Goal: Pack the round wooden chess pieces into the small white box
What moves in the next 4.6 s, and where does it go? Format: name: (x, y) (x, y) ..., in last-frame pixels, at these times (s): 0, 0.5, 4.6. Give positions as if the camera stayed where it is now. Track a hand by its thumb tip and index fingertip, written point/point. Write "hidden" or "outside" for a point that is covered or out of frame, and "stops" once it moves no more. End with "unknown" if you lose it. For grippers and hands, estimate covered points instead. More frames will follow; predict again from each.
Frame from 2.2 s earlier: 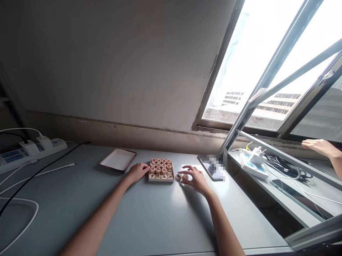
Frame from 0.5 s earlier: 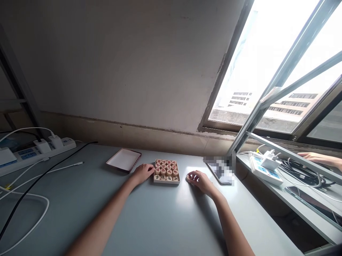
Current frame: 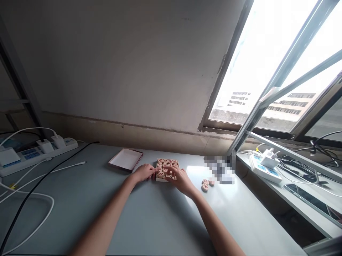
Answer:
round wooden chess piece: (205, 183) (204, 183) (167, 175)
right hand: (167, 174)/(165, 169) (201, 181)/(198, 179) (227, 192)/(227, 180)

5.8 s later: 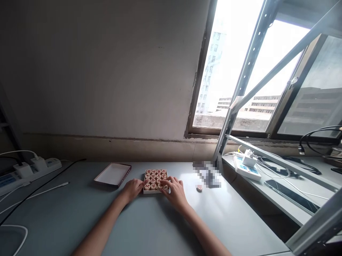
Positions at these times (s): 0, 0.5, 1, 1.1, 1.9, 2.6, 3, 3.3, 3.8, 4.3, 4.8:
box lid with yellow printed top: (113, 174) (113, 174) (113, 175) (113, 174) (116, 170) (156, 173) (156, 177) (156, 178) (156, 180) (156, 179) (163, 180)
round wooden chess piece: (199, 188) (199, 188) (173, 182) (167, 185) (165, 186) hidden hidden hidden hidden hidden hidden
left hand: (147, 179)/(139, 191) (147, 180)/(138, 191) (131, 171)/(129, 168) (128, 171)/(127, 167) (125, 174)/(127, 175) (143, 169)/(144, 163) (141, 171)/(144, 166) (147, 176)/(145, 168) (150, 181)/(149, 175) (139, 176)/(143, 170) (155, 184)/(150, 170)
right hand: (161, 187)/(160, 183) (182, 181)/(179, 176) (172, 182)/(171, 179) (167, 184)/(166, 182) (166, 186)/(165, 188) (169, 182)/(171, 170) (168, 181)/(167, 175) (164, 191)/(164, 178) (164, 192)/(164, 178) (170, 181)/(173, 173) (165, 186)/(172, 170)

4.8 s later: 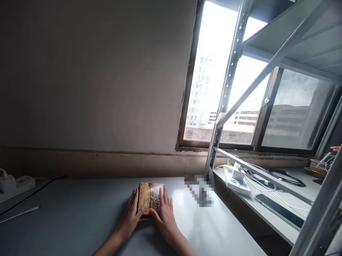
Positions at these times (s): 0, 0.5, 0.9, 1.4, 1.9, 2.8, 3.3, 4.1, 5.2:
box lid with yellow printed top: (151, 198) (121, 196) (97, 194) stops
small white box: (140, 205) (140, 205) (140, 205) (141, 204) (141, 216) stops
round wooden chess piece: (152, 201) (152, 201) (152, 201) (154, 201) (156, 214) (158, 216) (158, 216) (173, 209) hidden
round wooden chess piece: (131, 209) (131, 209) (131, 209) (133, 210) (130, 221) (132, 225) stops
round wooden chess piece: (138, 209) (138, 209) (138, 209) (140, 210) (138, 222) stops
round wooden chess piece: (145, 208) (145, 208) (145, 208) (147, 209) (145, 223) stops
round wooden chess piece: hidden hidden (158, 208) (158, 208) (157, 225) (158, 225) (158, 225) (158, 225) (170, 209)
round wooden chess piece: (152, 190) (152, 190) (152, 190) (154, 190) (156, 200) (156, 201) (165, 197) stops
round wooden chess piece: (152, 196) (152, 196) (152, 196) (154, 195) (156, 207) (157, 208) (157, 208) (157, 208) hidden
right hand: (152, 206)/(161, 187) (163, 208)/(172, 188) (165, 198)/(169, 183) (161, 185)/(158, 182) (157, 200)/(156, 198) (156, 207)/(157, 205) (166, 199)/(168, 196) (172, 205)/(177, 206) (168, 207)/(171, 208)

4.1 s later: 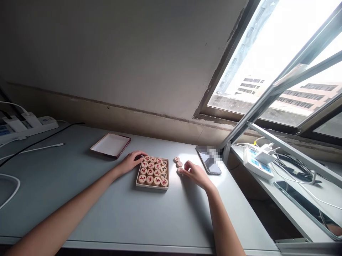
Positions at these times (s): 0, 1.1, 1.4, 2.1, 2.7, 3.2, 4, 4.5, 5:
round wooden chess piece: (157, 181) (157, 181) (157, 181) (157, 181) (157, 181) (157, 181) (157, 181) (157, 181) (151, 177)
round wooden chess piece: (165, 182) (178, 170) hidden hidden hidden hidden hidden hidden hidden
left hand: (145, 156)/(148, 156) (144, 158)/(148, 157) (144, 158)/(148, 156) (143, 156)/(146, 153) (143, 157)/(144, 158) (143, 157)/(144, 158) (140, 156)/(141, 155) stops
right hand: (181, 168)/(185, 170) (176, 170)/(179, 171) (162, 165)/(157, 158) (172, 160)/(172, 152) (161, 165)/(162, 161) (171, 164)/(171, 158) (173, 168)/(172, 161) (173, 168)/(172, 166) (152, 179)/(151, 176)

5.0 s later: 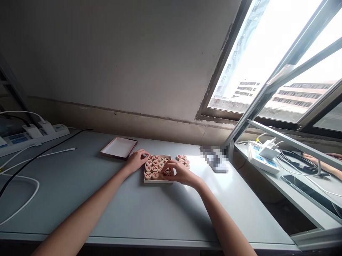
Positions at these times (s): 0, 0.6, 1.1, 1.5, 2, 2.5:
round wooden chess piece: (162, 174) (181, 169) (182, 170) hidden hidden hidden
right hand: (163, 177)/(161, 175) (182, 171)/(179, 170) (184, 173)/(181, 172) (175, 162)/(172, 153) (187, 157)/(185, 150) (162, 163)/(160, 159)

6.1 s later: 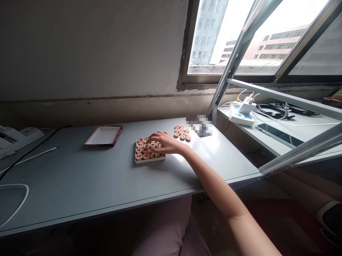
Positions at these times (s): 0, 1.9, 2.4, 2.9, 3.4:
right hand: (152, 150)/(148, 145) (170, 137)/(170, 136) (176, 136)/(173, 138) (153, 144)/(145, 137) (149, 143)/(144, 138)

